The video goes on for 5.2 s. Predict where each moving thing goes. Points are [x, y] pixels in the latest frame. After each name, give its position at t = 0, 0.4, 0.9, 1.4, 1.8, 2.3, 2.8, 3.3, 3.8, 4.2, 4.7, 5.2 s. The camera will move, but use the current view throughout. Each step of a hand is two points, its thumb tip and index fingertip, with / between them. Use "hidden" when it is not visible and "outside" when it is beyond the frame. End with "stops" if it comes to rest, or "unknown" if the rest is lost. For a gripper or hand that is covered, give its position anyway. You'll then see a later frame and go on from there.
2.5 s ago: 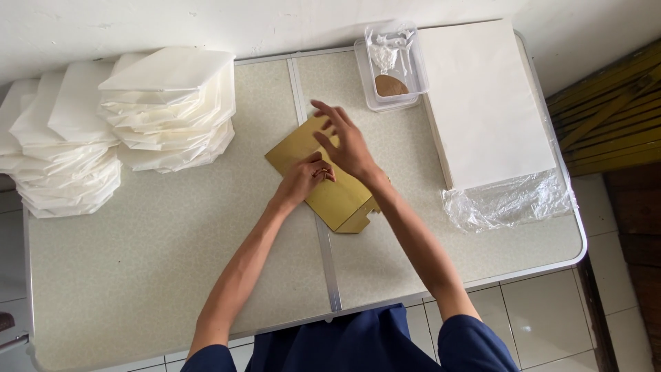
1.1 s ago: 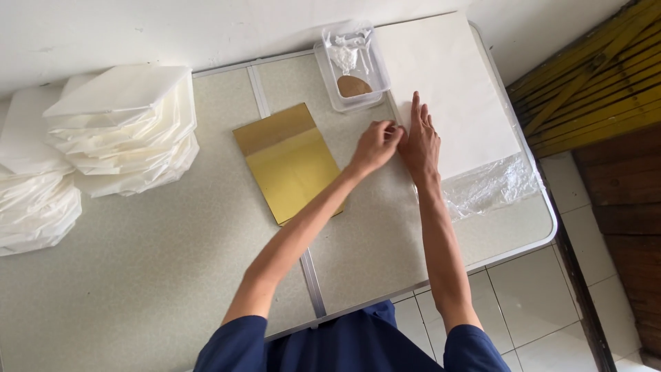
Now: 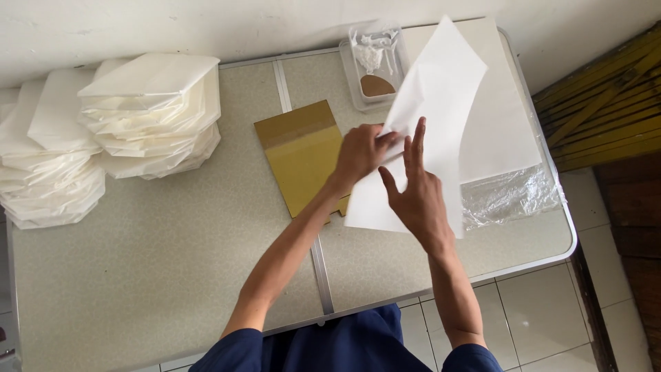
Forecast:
gold cardboard template: [308, 163] [308, 163] [308, 163] [308, 163] [339, 223] [341, 235] [368, 104] [350, 129] [296, 150] [290, 146] [297, 148] [299, 149]
white paper sheet: [429, 139] [301, 172] [274, 191] [271, 189] [273, 189] [276, 193] [289, 199] [296, 183] [287, 191] [287, 191] [300, 179] [299, 179]
left hand: [400, 135]/[383, 151] [271, 150]/[258, 150] [278, 148]/[264, 135] [271, 141]/[265, 136] [266, 140]/[265, 136] [271, 143]/[271, 138] [296, 158]/[292, 151] [300, 160]/[296, 123] [266, 143]/[253, 128] [275, 151]/[260, 129] [285, 156]/[277, 137] [285, 157]/[279, 138]
right hand: [378, 175]/[422, 116] [399, 125]/[399, 105] [335, 138]/[339, 103] [345, 134]/[345, 108] [344, 138]/[342, 110] [344, 158]/[337, 112] [409, 100]/[463, 69] [403, 103]/[460, 83] [335, 129]/[362, 95] [321, 141]/[338, 105] [317, 149]/[347, 115] [323, 154]/[338, 120]

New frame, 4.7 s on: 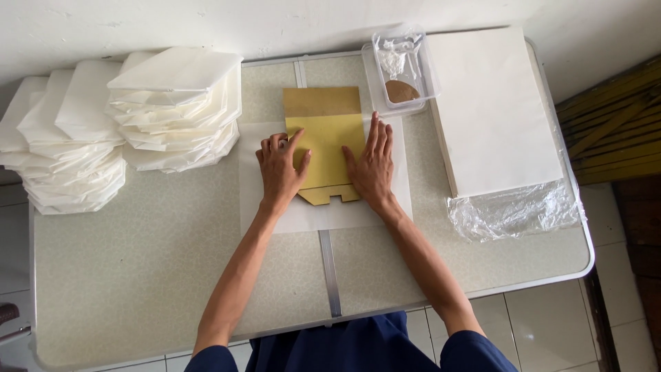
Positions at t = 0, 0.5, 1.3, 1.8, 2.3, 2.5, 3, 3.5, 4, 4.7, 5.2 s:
left hand: [309, 153]/[303, 133] [310, 153]/[305, 134] [310, 156]/[306, 136] [311, 155]/[306, 134] [323, 161]/[305, 135] [323, 162]/[305, 136] [322, 161]/[305, 135] [317, 163]/[305, 142] [317, 163]/[304, 138] [317, 159]/[304, 136] [352, 187]/[346, 153]
right hand: [342, 147]/[375, 114] [347, 153]/[366, 119] [381, 138]/[370, 131] [363, 148]/[392, 111] [360, 150]/[389, 109] [361, 150]/[389, 110] [361, 151]/[387, 111] [360, 151]/[382, 113] stops

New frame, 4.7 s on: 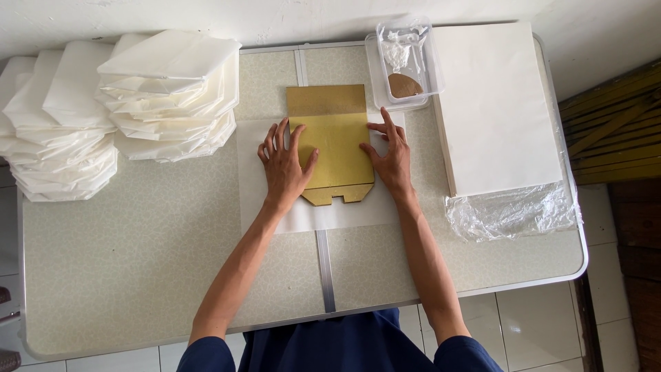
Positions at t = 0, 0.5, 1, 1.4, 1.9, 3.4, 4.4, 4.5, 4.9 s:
white paper sheet: [323, 173] [323, 173] [323, 173] [325, 174] [308, 177] stops
left hand: [317, 152]/[305, 128] [352, 182]/[347, 146] [347, 184]/[347, 149] [346, 182]/[347, 148] [345, 186]/[342, 153] [347, 178]/[341, 142] [353, 189]/[348, 146] [352, 187]/[349, 147] [350, 186]/[352, 152]
right hand: [361, 144]/[383, 107] [360, 144]/[381, 107] [400, 128]/[409, 109] [400, 137]/[408, 117] [375, 147]/[382, 118] [361, 151]/[357, 131] [359, 150]/[360, 129] stops

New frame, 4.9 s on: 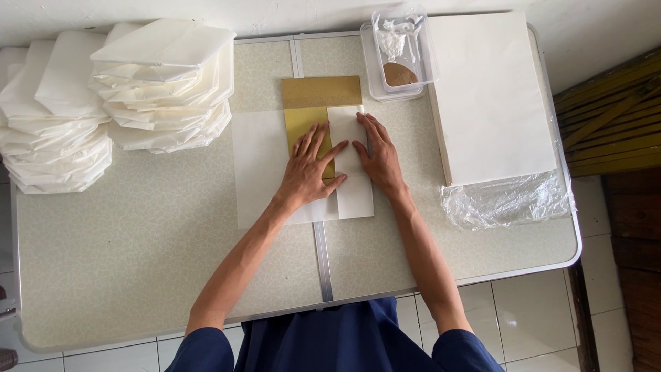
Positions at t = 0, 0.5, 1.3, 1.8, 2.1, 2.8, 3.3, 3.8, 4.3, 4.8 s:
left hand: [346, 177]/[348, 143] [347, 175]/[346, 142] [359, 133]/[362, 110] [354, 128]/[363, 116] [355, 129]/[364, 117] [353, 130]/[361, 118] [354, 130]/[360, 117] [349, 116]/[346, 103] [340, 121]/[339, 125] [334, 161]/[330, 140]
right hand: [355, 142]/[359, 116] [354, 140]/[356, 113] [354, 143]/[379, 105] [368, 128]/[380, 100] [363, 128]/[376, 95] [363, 213]/[381, 144] [367, 209]/[385, 137] [341, 176]/[362, 116] [345, 179]/[356, 114] [345, 178]/[351, 113]

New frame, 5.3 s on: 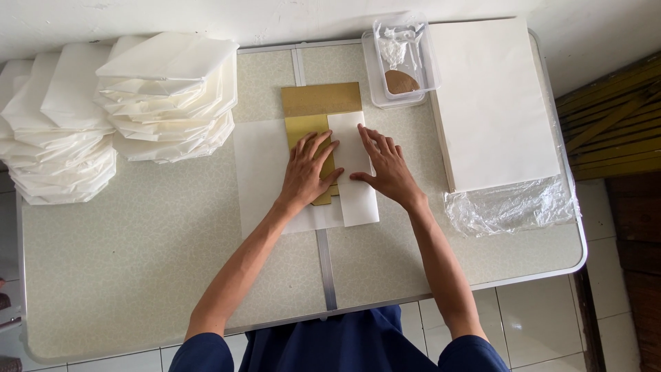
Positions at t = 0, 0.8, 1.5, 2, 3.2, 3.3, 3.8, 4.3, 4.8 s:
left hand: [342, 169]/[338, 143] [341, 169]/[328, 133] [341, 170]/[331, 135] [341, 171]/[329, 131] [340, 172]/[313, 123] [341, 172]/[313, 122] [340, 173]/[313, 122] [340, 172]/[316, 123] [349, 186]/[343, 157]
right hand: [347, 180]/[358, 127] [417, 64]/[402, 64] [418, 58]/[398, 47] [353, 129]/[332, 123] [353, 129]/[334, 126] [353, 129]/[335, 128] [351, 133]/[332, 129] [352, 133]/[332, 119] [379, 103]/[368, 100]

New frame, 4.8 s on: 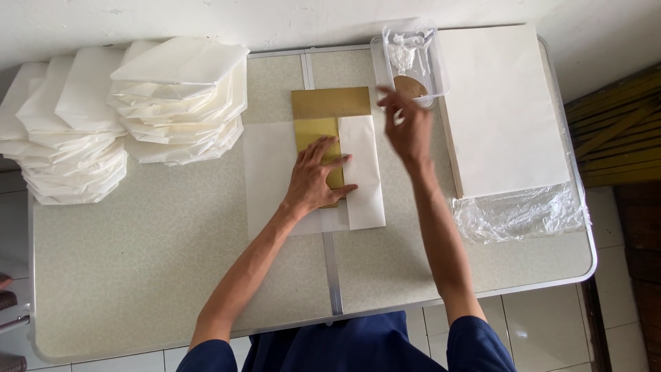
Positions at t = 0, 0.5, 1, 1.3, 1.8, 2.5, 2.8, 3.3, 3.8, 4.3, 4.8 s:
right hand: [388, 106]/[377, 103] [421, 74]/[406, 59] [359, 133]/[341, 128] [359, 133]/[342, 128] [363, 131]/[341, 132] [369, 137]/[340, 126] [369, 139]/[338, 115] [369, 138]/[339, 123] [375, 134]/[345, 127] [368, 127]/[342, 109] [364, 126]/[357, 101]

